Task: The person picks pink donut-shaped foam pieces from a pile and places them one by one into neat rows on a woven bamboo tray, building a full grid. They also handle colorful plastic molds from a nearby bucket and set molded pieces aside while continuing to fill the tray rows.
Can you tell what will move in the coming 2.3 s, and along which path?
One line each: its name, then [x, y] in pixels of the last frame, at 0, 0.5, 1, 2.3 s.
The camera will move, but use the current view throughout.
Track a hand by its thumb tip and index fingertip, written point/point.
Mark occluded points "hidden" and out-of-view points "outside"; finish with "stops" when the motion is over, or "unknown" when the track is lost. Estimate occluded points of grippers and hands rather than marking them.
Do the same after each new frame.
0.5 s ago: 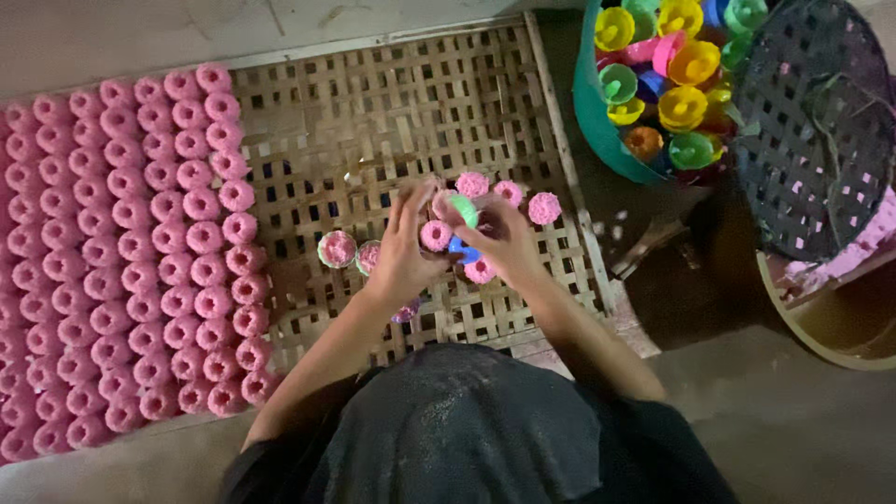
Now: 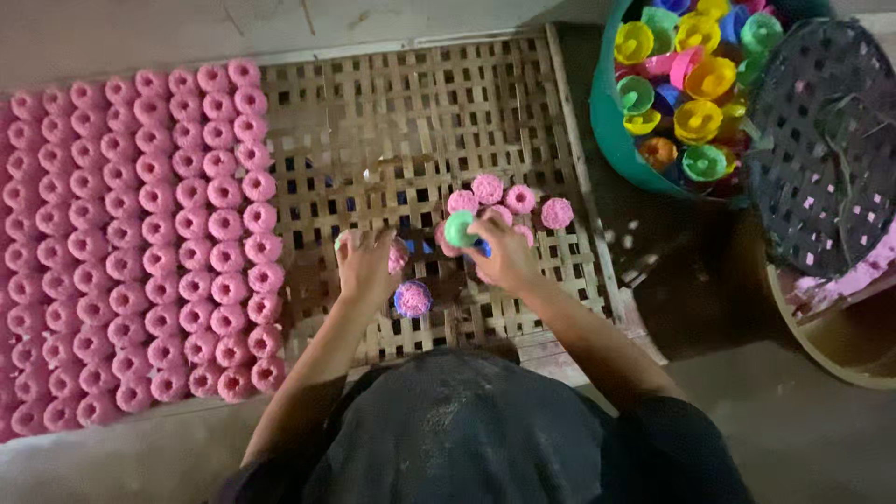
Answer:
green plastic mold: [392, 255] [413, 236] [438, 213] hidden
blue plastic mold: [412, 298] [412, 298] [419, 288] [595, 97]
left hand: [391, 276]/[390, 229] [433, 254]/[409, 208] [424, 323]/[424, 280] [375, 251]/[349, 209]
right hand: [461, 248]/[474, 234] [479, 211]/[484, 222] [441, 235]/[448, 211] [572, 134]/[591, 125]

